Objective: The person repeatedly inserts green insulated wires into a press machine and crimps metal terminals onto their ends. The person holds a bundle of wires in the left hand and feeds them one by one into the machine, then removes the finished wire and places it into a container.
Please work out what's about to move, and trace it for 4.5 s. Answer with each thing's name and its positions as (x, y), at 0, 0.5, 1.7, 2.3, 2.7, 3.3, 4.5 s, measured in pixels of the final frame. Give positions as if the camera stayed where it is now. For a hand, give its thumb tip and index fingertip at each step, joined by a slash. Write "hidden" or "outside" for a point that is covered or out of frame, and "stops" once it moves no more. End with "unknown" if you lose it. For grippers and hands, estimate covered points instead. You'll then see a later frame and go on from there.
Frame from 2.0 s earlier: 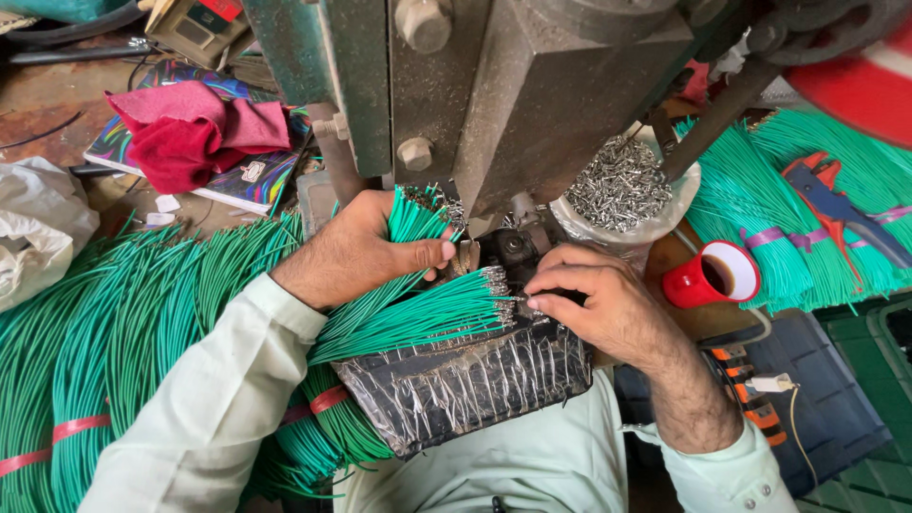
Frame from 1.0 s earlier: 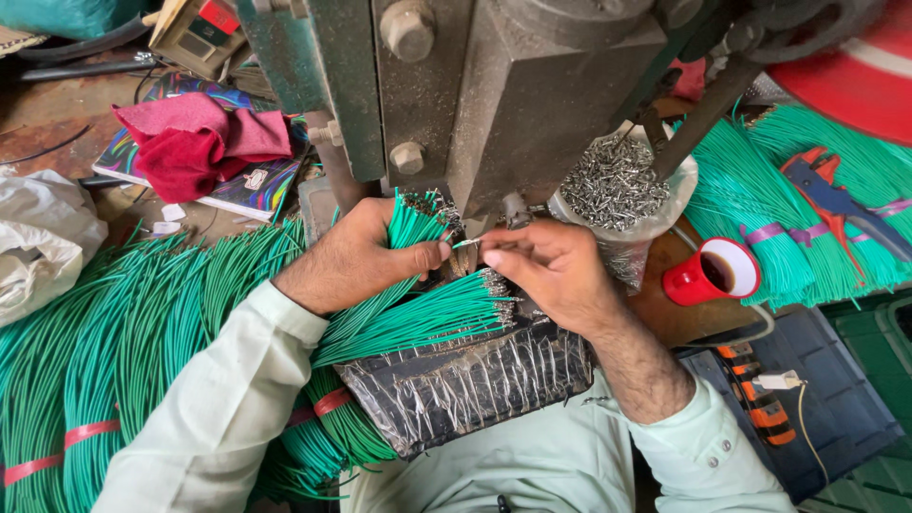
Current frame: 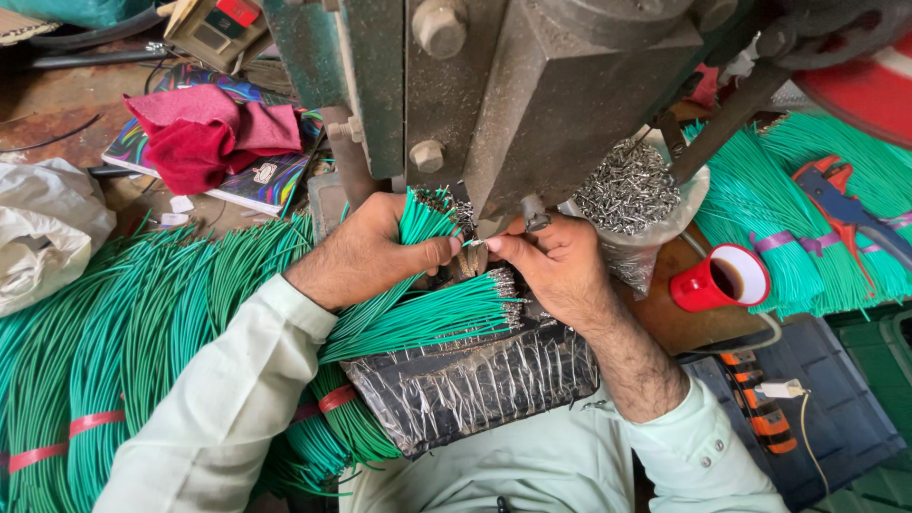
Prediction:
right hand: (496, 244)/(495, 243) (514, 271)/(505, 262) (499, 246)/(498, 239) (556, 286)/(559, 282) (504, 241)/(498, 236) (502, 264)/(495, 252) (496, 243)/(493, 234)

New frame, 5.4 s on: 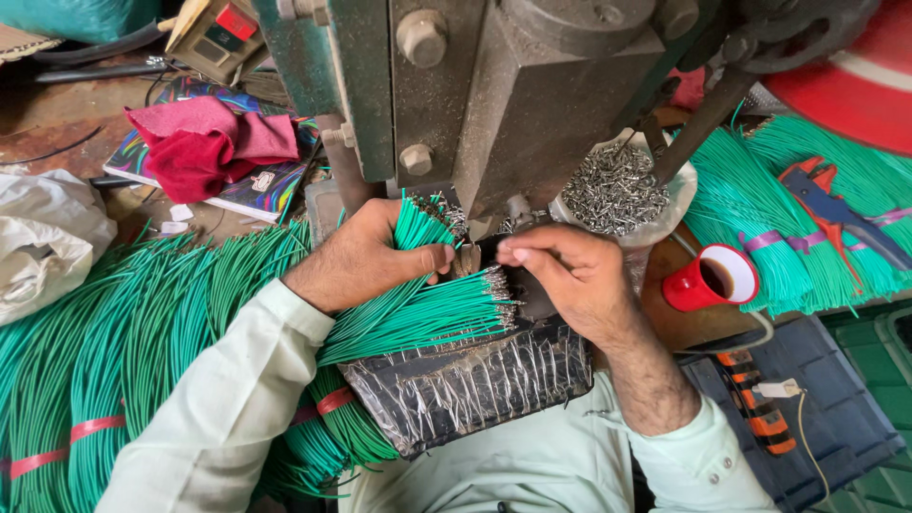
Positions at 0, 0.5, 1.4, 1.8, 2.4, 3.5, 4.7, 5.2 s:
right hand: (522, 255)/(510, 246) (494, 245)/(491, 239) (615, 196)/(609, 185) (560, 319)/(555, 312) (500, 249)/(495, 239) (537, 299)/(536, 290) (558, 290)/(541, 279) (554, 261)/(544, 249)

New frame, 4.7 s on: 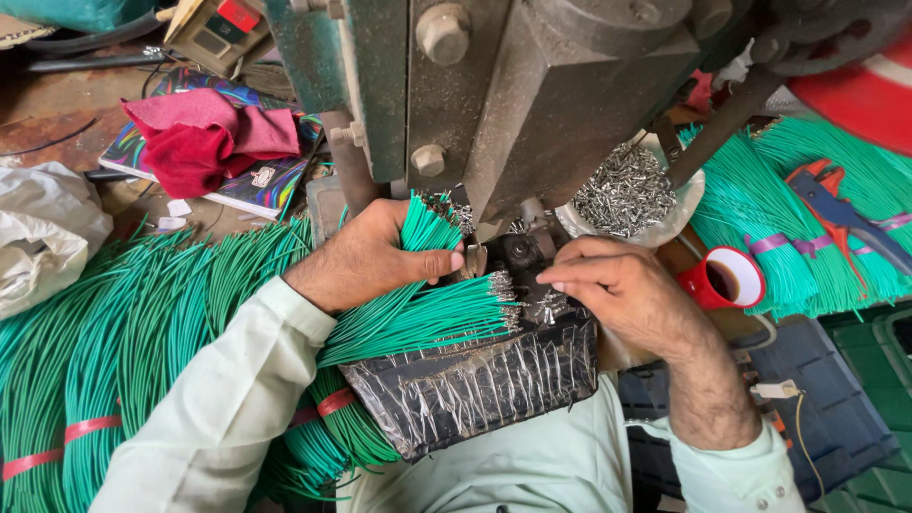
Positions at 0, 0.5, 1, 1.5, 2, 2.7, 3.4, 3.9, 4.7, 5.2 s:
right hand: (561, 289)/(543, 278) (557, 259)/(547, 247) (494, 245)/(490, 241) (496, 247)/(490, 239) (524, 268)/(516, 259) (501, 245)/(495, 238) (541, 295)/(540, 282) (552, 248)/(545, 243) (493, 248)/(491, 241) (543, 292)/(539, 286)

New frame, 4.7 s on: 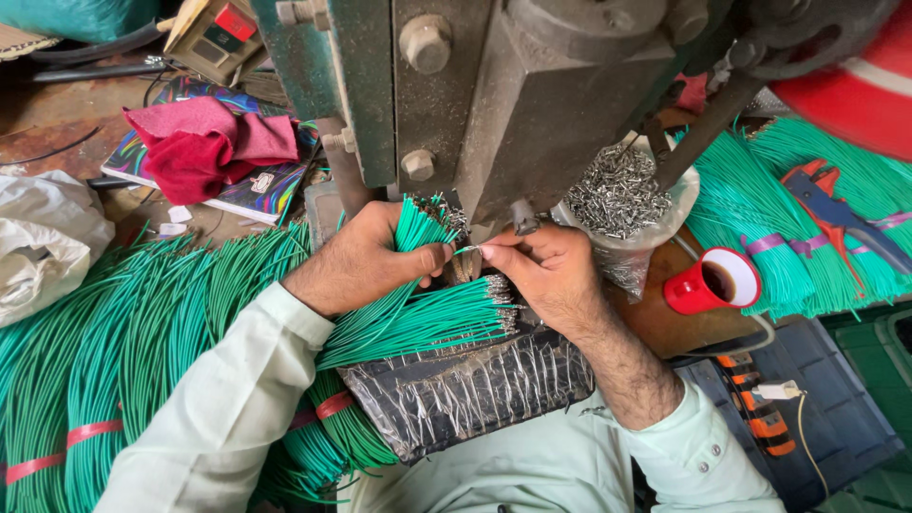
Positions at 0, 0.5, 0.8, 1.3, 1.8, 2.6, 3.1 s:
left hand: (449, 256)/(441, 268) (453, 261)/(455, 259) (460, 286)/(464, 260) (445, 269)/(453, 258) (452, 272)/(451, 263) stops
right hand: (490, 253)/(487, 246) (540, 296)/(536, 290) (536, 252)/(531, 246) (494, 254)/(489, 248) (508, 272)/(498, 260) (562, 291)/(555, 278) (548, 303)/(546, 289)

